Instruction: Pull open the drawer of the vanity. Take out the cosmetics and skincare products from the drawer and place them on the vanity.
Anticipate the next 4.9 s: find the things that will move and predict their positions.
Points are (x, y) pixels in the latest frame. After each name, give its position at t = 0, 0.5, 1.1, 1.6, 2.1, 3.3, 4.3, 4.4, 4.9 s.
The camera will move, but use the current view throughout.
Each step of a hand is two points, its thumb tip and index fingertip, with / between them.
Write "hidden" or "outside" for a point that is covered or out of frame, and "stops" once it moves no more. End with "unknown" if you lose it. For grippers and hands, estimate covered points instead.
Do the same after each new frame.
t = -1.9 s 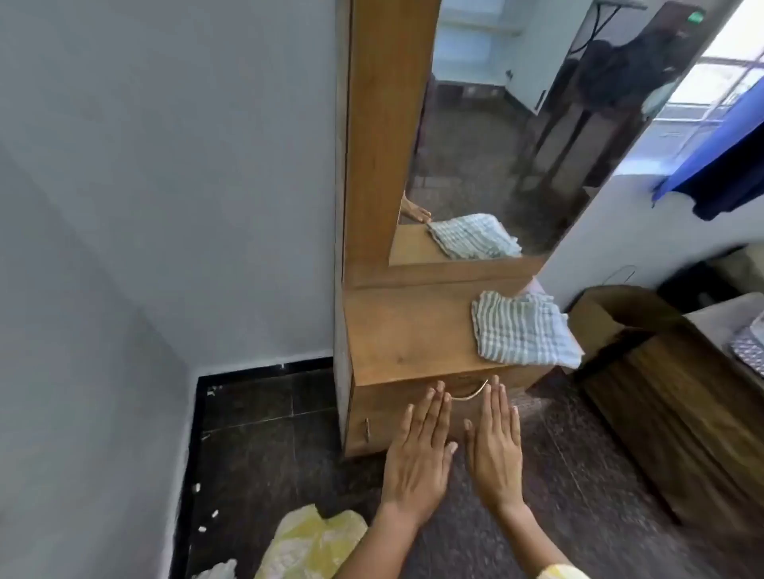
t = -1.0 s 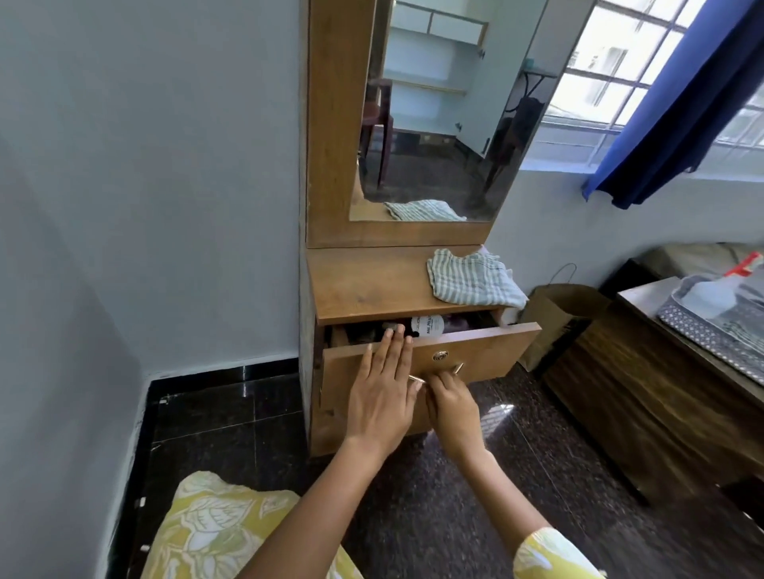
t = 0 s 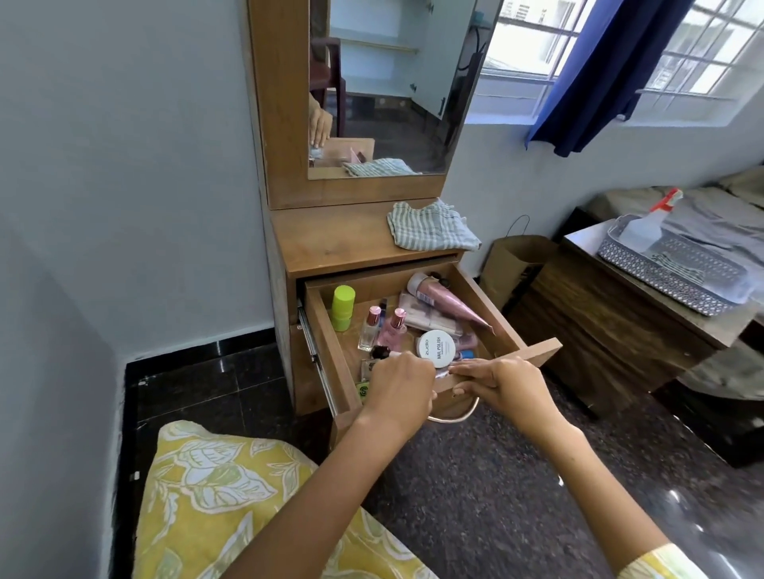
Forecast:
clear perfume bottle: (370, 330) (370, 330) (370, 330) (359, 306) (320, 207) (309, 190) (299, 183) (299, 181) (295, 152)
pink perfume bottle: (392, 331) (392, 331) (377, 310) (373, 299) (389, 314) (342, 204) (317, 192) stops
left hand: (439, 378)/(428, 369) (440, 351)/(429, 354) (352, 301)/(357, 281) (378, 325)/(374, 278) (335, 223)/(321, 202) (313, 211)/(298, 190) (301, 211)/(289, 195) (295, 211)/(287, 196) (319, 286)/(322, 275)
right hand: (456, 388)/(449, 366) (451, 386)/(446, 366) (370, 312)/(369, 305) (362, 309)/(364, 297) (383, 321)/(386, 280) (337, 204)/(346, 199) (313, 203)/(315, 208) (315, 210)/(320, 211) (347, 309)/(364, 296)

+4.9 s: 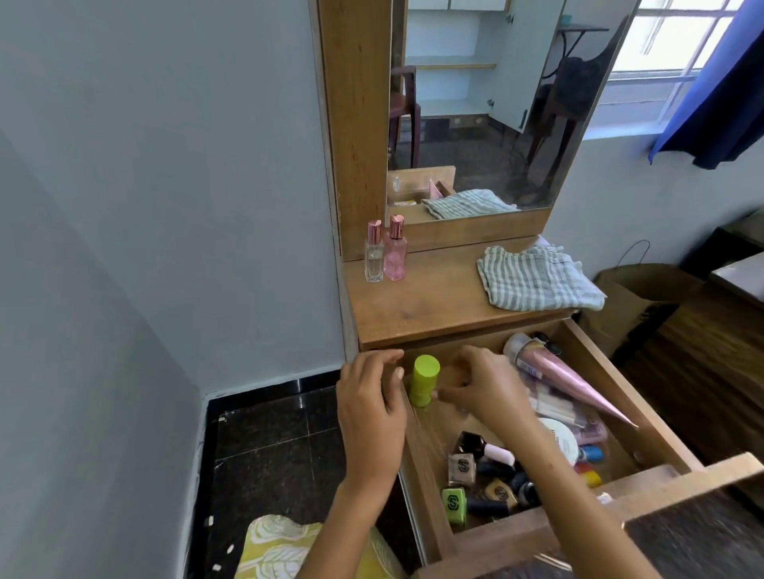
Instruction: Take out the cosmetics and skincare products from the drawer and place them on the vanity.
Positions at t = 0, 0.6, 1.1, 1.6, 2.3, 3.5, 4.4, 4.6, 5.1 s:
lime green roll-on bottle: (424, 381) (414, 345) (373, 265) stops
dark nail polish with white cap: (483, 449) (483, 449) (483, 449) (474, 444) (382, 303) (380, 291) stops
beige nail polish with black cap: (468, 469) (468, 469) (468, 469) (468, 469) (468, 469) (403, 285) stops
green nail polish with black cap: (463, 506) (463, 506) (463, 506) (463, 506) (463, 506) (463, 506) (445, 393) (425, 304) (420, 294)
left hand: (398, 369)/(401, 354) (434, 361)/(424, 328) (392, 280)/(366, 259) (433, 354)/(426, 336) (406, 314)/(385, 295) (388, 308)/(367, 280) (408, 363)/(411, 345) (407, 360)/(405, 344) (406, 378)/(396, 342)
right hand: (431, 391)/(451, 370) (406, 348)/(424, 322) (450, 368)/(451, 355) (487, 445)/(482, 427) (468, 447)/(452, 436) (399, 286)/(405, 277) (441, 391)/(442, 379) (421, 297)/(430, 296) (425, 295)/(441, 286)

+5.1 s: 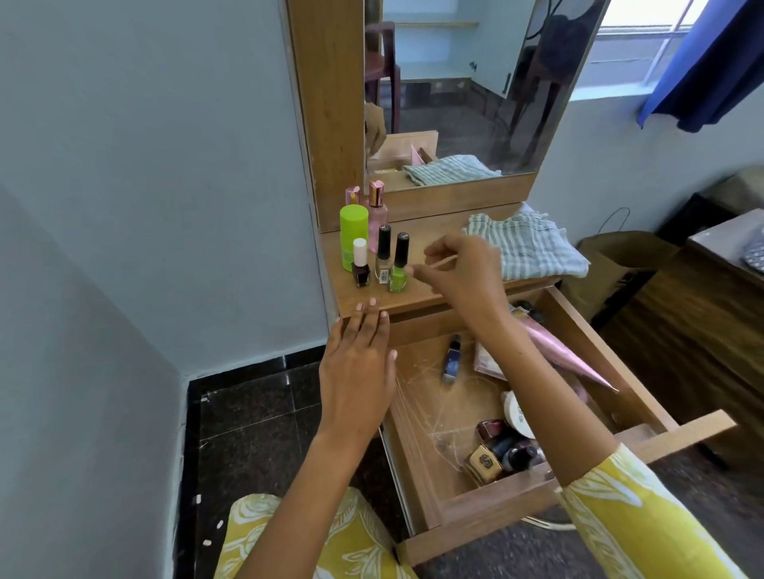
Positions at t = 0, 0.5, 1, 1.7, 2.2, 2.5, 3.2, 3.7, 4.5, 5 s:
blue nail polish with silver cap: (451, 359) (453, 375) (394, 282) (381, 271) stops
gold nail polish with black cap: (486, 463) (486, 463) (486, 463) (486, 463) (486, 461) (467, 445) (431, 333) (359, 283) stops
maroon nail polish with black cap: (492, 430) (492, 430) (492, 430) (492, 430) (492, 430) (492, 430) (492, 430) (492, 430) (493, 422) (465, 280)
left hand: (390, 352)/(379, 316) (393, 347)/(381, 315) (376, 345)/(369, 309) (381, 354)/(369, 313) (466, 409)/(476, 391) (454, 401)/(462, 379) (450, 351)/(437, 316) (370, 292)/(353, 278) (430, 356)/(425, 302) (410, 346)/(417, 299)
right hand: (408, 266)/(424, 256) (463, 353)/(459, 348) (389, 299)/(399, 285) (387, 299)/(396, 292) (481, 445)/(481, 432) (469, 434)/(456, 427) (450, 344)/(447, 326) (444, 352)/(439, 350) (488, 407)/(485, 402) (446, 286)/(456, 269)

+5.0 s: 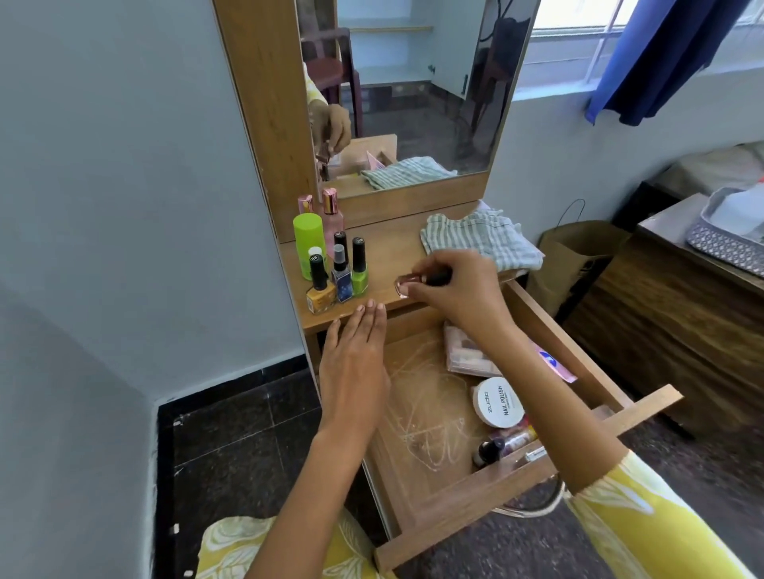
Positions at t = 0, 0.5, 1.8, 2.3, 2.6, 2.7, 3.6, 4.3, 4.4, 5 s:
maroon nail polish with black cap: (418, 282) (378, 268) (375, 247) stops
black nail polish with white label: (491, 451) (491, 451) (385, 282) (372, 275) stops
round white jar: (499, 401) (499, 401) (499, 401) (499, 401) (499, 401) (493, 400) (408, 294) (403, 276) stops
pink Vaseline tube: (543, 358) (543, 358) (543, 358) (543, 358) (543, 358) (543, 358) (543, 358) (543, 358) (513, 338) (487, 385)
left hand: (374, 351)/(378, 303) (378, 367)/(376, 316) (391, 368)/(379, 318) (390, 367)/(376, 320) (389, 359)/(375, 315) (390, 359)/(376, 315) (390, 366)/(378, 320) (393, 358)/(379, 312) (392, 355)/(377, 310) (469, 439)/(456, 359)
right hand: (403, 288)/(413, 270) (372, 287)/(388, 251) (381, 265)/(393, 258) (367, 279)/(387, 259) (462, 367)/(467, 349) (479, 398)/(488, 371) (394, 309)/(413, 288) (437, 323)/(439, 302) (475, 337)/(475, 314) (453, 343)/(457, 331)

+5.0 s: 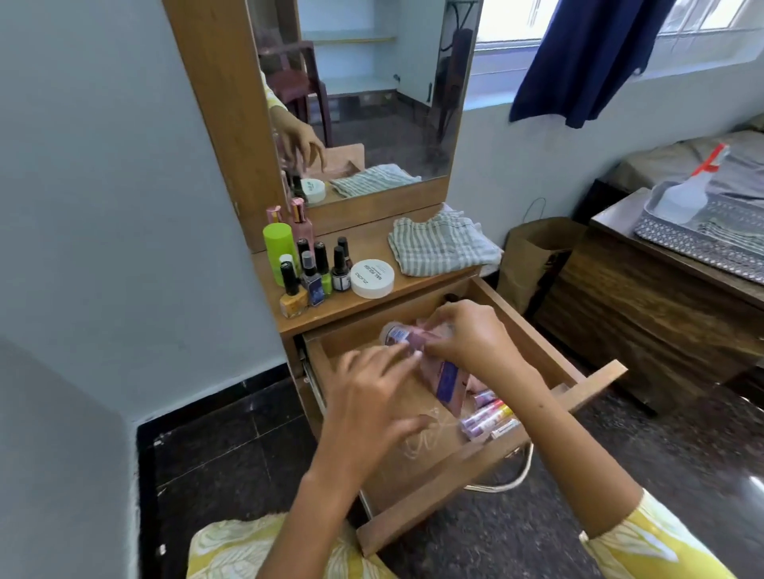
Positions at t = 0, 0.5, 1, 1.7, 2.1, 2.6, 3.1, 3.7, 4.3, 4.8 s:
pink Vaseline tube: (432, 361) (404, 341) (316, 223) (333, 152) (324, 180) (325, 187) stops
clear plastic box: (432, 334) (432, 334) (432, 334) (432, 334) (432, 334) (432, 334) (442, 341) (414, 339) (441, 270) (394, 225)
left hand: (438, 422)/(422, 350) (379, 346)/(373, 315) (315, 235)/(301, 198) (282, 221)/(286, 194) (288, 247)/(293, 217) (319, 276)/(326, 246) (379, 377)/(391, 358) (391, 371)/(380, 333) (431, 299)/(432, 275) (418, 288)/(405, 232)
right hand: (420, 336)/(424, 325) (413, 276)/(390, 318) (332, 294)/(345, 254) (330, 194)/(351, 163) (324, 228)/(340, 198) (348, 228)/(364, 213) (444, 383)/(448, 347) (433, 350)/(431, 338) (482, 280)/(478, 258) (426, 227)/(424, 214)

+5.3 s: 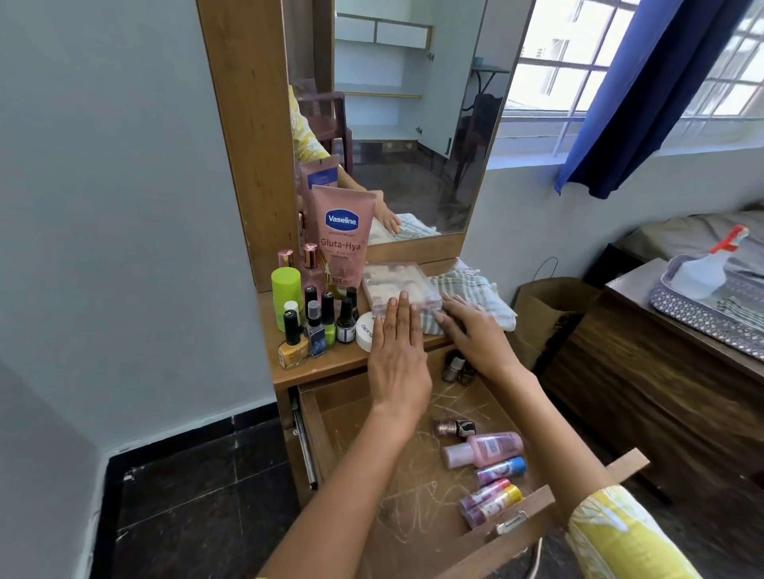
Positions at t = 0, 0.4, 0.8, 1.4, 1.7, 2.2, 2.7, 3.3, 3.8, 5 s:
rose-gold glitter nail polish: (455, 429) (455, 429) (455, 429) (439, 424) (388, 408) (354, 347) (343, 331) stops
pink bottle with pale cap: (485, 450) (485, 450) (485, 450) (485, 450) (485, 450) (485, 450) (485, 450) (442, 450) (293, 431) (239, 315)
left hand: (423, 338)/(410, 293) (425, 341)/(412, 294) (415, 419)/(424, 394) (405, 427)/(409, 409) (386, 419)/(370, 382) (350, 381)/(341, 349) (357, 415)/(328, 358) (376, 426)/(353, 371) (329, 425)/(318, 390) (274, 316)/(258, 293)
right hand: (438, 313)/(437, 298) (450, 313)/(442, 297) (467, 419)/(459, 414) (453, 421)/(445, 411) (397, 412)/(397, 399) (344, 353)/(365, 330) (363, 353)/(377, 329) (438, 449)/(428, 430) (338, 403)/(333, 363) (345, 406)/(335, 388)

